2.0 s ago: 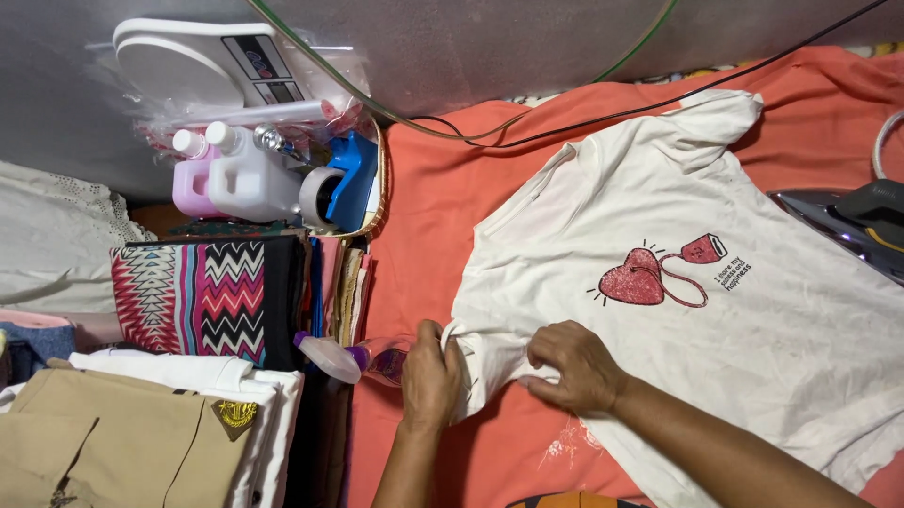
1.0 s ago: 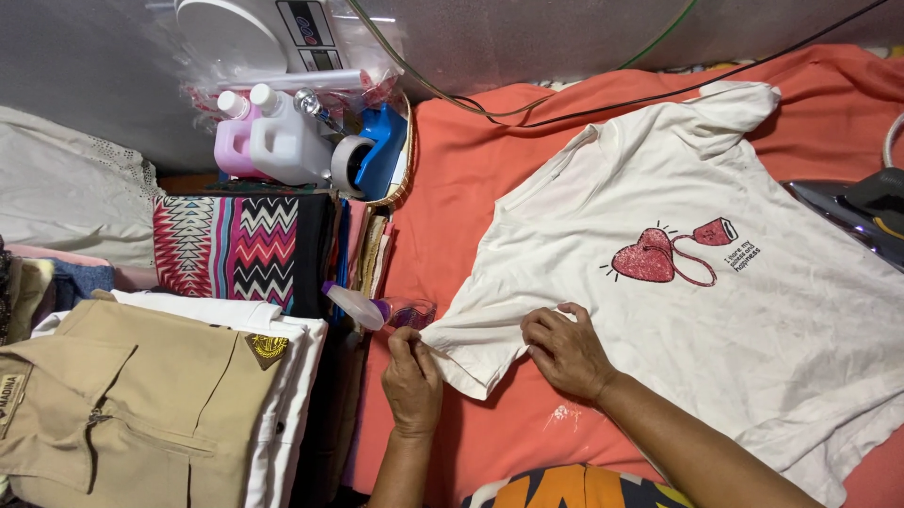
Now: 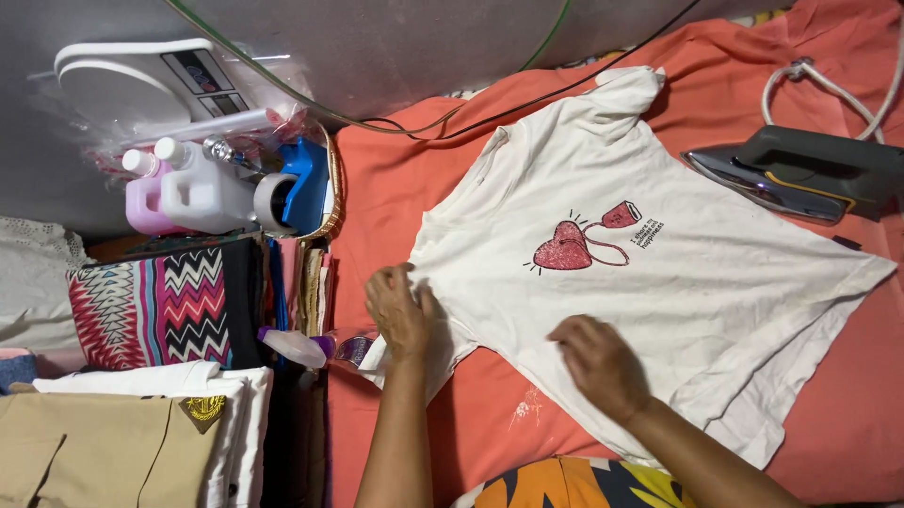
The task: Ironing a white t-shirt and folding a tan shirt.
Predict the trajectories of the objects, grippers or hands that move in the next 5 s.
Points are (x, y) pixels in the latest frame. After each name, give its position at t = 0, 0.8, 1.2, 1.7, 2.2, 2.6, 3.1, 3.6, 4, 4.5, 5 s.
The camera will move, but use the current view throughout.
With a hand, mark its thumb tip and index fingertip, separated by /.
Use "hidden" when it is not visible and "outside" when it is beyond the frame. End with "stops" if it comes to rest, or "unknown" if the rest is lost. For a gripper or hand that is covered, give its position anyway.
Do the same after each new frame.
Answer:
white t-shirt with heart print: (610, 265) (618, 262) (614, 263) (626, 314) (623, 311) (620, 309) (620, 309) (626, 311) (644, 295) stops
left hand: (425, 281)/(410, 268) (608, 429)/(611, 412) (620, 431)/(625, 425) (674, 504)/(679, 482) (549, 314)/(535, 284) (574, 180)/(585, 164) (573, 80)/(571, 74) (651, 127)/(621, 116) (621, 71)/(638, 69) (630, 98)/(628, 62) (614, 44)/(622, 10)
right hand: (561, 347)/(555, 340) (693, 436)/(725, 425) (757, 441)/(780, 436) (799, 388)/(798, 360) (872, 320)/outside (729, 253)/(728, 234) (679, 204)/(687, 196) (680, 200)/(687, 183) (677, 143)/(708, 101) (652, 114)/(651, 96) (677, 90)/(679, 58)

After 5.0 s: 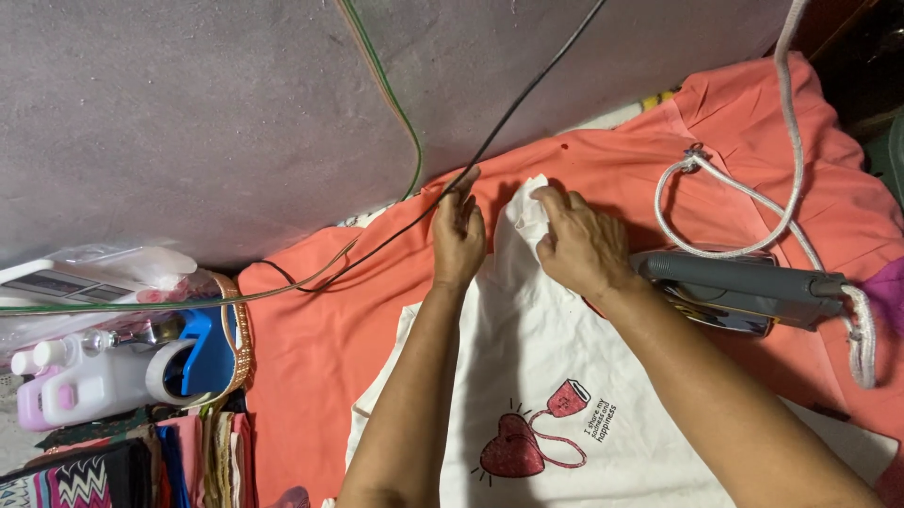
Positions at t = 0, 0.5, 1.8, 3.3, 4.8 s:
gray electric iron: (718, 289) (718, 289) (718, 289) (778, 407) (584, 331)
left hand: (470, 205)/(466, 175) (444, 254)/(441, 264) (428, 307)/(413, 303) (537, 442)/(509, 391) (429, 259)/(409, 231)
right hand: (553, 234)/(549, 198) (580, 199)/(578, 183) (599, 248)/(626, 229) (746, 397)/(818, 399) (536, 338)/(574, 312)

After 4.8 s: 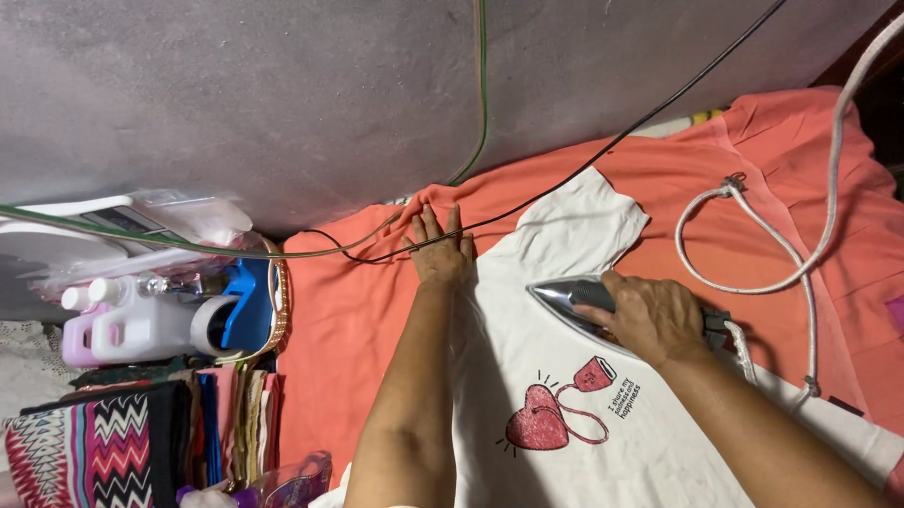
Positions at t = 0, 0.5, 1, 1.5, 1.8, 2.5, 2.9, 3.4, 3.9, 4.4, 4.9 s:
gray electric iron: (621, 313) (643, 289) (603, 282) (579, 267) (555, 270) (533, 300) (524, 291) (520, 281) (524, 266) (541, 257) (548, 295)
left hand: (469, 235)/(451, 206) (514, 233)/(500, 235) (507, 227)/(497, 224) (468, 278)/(456, 272) (458, 278)/(448, 275) (432, 290)/(423, 273) (404, 249)/(399, 228) (389, 213)/(387, 213) (396, 248)/(384, 211) (455, 238)/(454, 210) (445, 301)/(452, 264)
right hand: (578, 312)/(616, 292) (607, 276)/(654, 270) (564, 269)/(605, 265) (539, 254)/(578, 249) (514, 263)/(550, 253) (490, 302)/(524, 280) (481, 297)/(514, 272) (480, 289)/(510, 266) (483, 267)/(512, 245) (502, 252)/(542, 241) (508, 294)/(540, 273)

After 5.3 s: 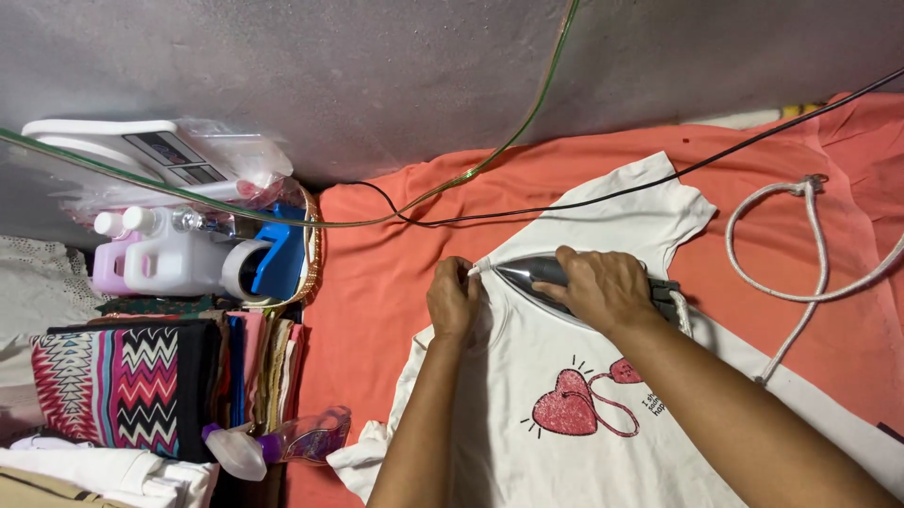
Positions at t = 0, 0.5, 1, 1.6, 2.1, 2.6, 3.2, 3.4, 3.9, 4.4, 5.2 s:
white t-shirt with heart print: (619, 426) (618, 434) (616, 430) (612, 435) (605, 441) (603, 439) (599, 438) (599, 439) (590, 437) (584, 441) (616, 441)
gray electric iron: (576, 289) (590, 310) (584, 316) (569, 327) (588, 387) (544, 357) (498, 384) (489, 394) (455, 392) (439, 414) (430, 435)
left hand: (477, 273)/(466, 267) (439, 361)/(402, 358) (428, 377)/(405, 386) (404, 375)/(401, 374) (402, 378)/(397, 377) (399, 379)/(395, 378) (395, 377)/(390, 373) (396, 378)/(392, 376) (376, 468)/(348, 442) outside outside
right hand: (536, 289)/(574, 270) (548, 311)/(583, 289) (540, 308)/(582, 295) (523, 323)/(563, 300) (546, 397)/(579, 363) (503, 372)/(530, 341) (462, 411)/(485, 374) (460, 429)/(473, 391) (418, 419)/(437, 385) (411, 453)/(425, 410) (386, 461)/(407, 422)

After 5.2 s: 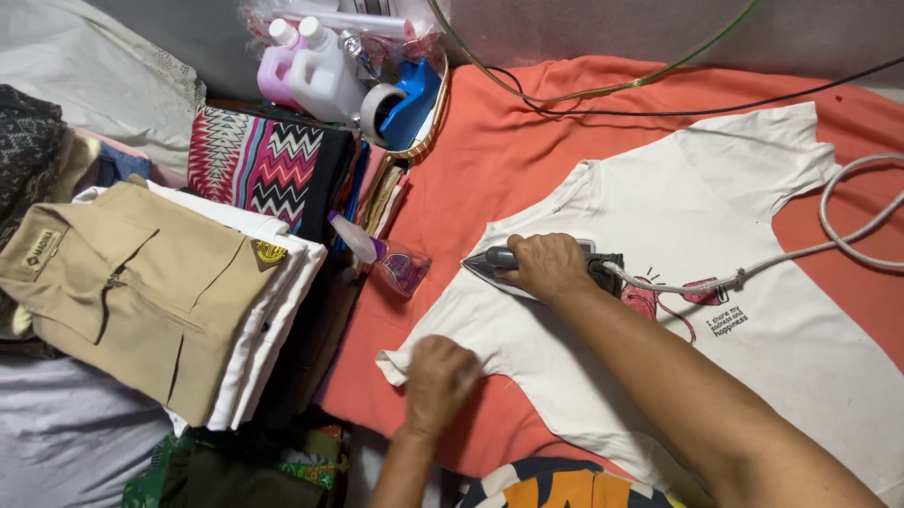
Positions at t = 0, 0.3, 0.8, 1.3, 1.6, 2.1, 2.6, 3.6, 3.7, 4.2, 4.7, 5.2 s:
gray electric iron: (540, 268) (538, 293) (560, 315) (593, 316) (610, 352) (666, 362) (735, 403) (870, 388) (890, 377) (872, 336) (850, 288) (790, 249)
left hand: (479, 372)/(470, 364) (514, 404)/(515, 396) (513, 362)/(510, 339) (498, 337)/(487, 297) (511, 299)/(512, 286) (537, 292)/(533, 252) (539, 293)/(536, 254) (609, 317)/(615, 277) (609, 317)/(615, 277) (611, 314)/(615, 273) (612, 310)/(615, 271) (617, 279)/(621, 236)
right hand: (496, 277)/(521, 254) (496, 293)/(526, 277) (525, 307)/(557, 299) (557, 306)/(595, 306) (573, 339)/(612, 336) (623, 349)/(663, 343) (692, 404)/(733, 391) (834, 349)/(899, 371) (864, 334)/outside (832, 305)/(897, 302) (802, 260)/(858, 261) (737, 242)/(773, 226)

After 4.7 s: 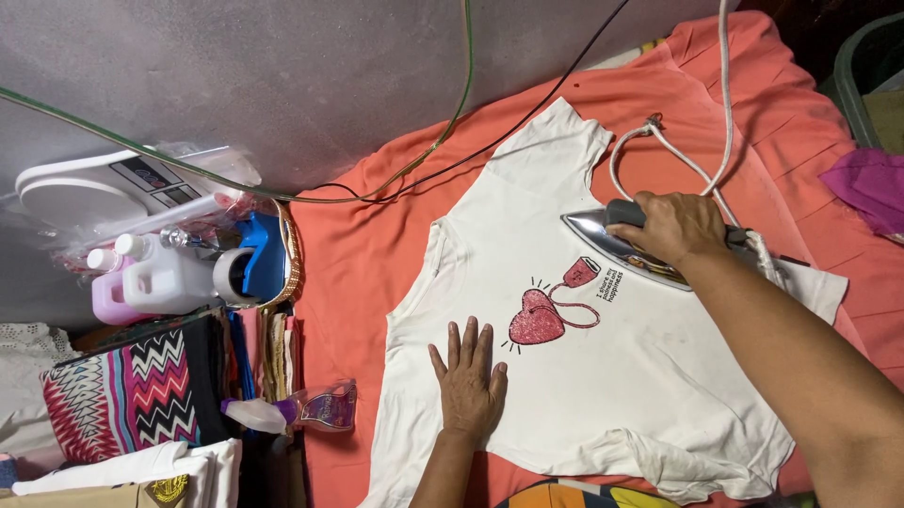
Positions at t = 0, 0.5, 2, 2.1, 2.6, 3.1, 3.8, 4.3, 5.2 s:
white t-shirt with heart print: (582, 327) (582, 327) (584, 327) (586, 328) (587, 329) (587, 335) (582, 331) (565, 317) (511, 296)
gray electric iron: (650, 243) (593, 238) (529, 222) (530, 205) (550, 205) (630, 220) (734, 201) stops
left hand: (503, 363)/(486, 326) (490, 334)/(471, 295) (439, 227)/(428, 230) (434, 227)/(430, 232) (434, 229)/(429, 231) (435, 231)/(430, 233) (456, 256)/(431, 257) (427, 249)/(418, 245) (554, 460)/(558, 429)
right hand: (608, 236)/(646, 213) (556, 250)/(575, 219) (494, 225)/(520, 207) (494, 202)/(521, 184) (517, 204)/(546, 188) (597, 209)/(634, 190) (618, 206)/(628, 184) (576, 200)/(587, 189) (654, 267)/(663, 256)

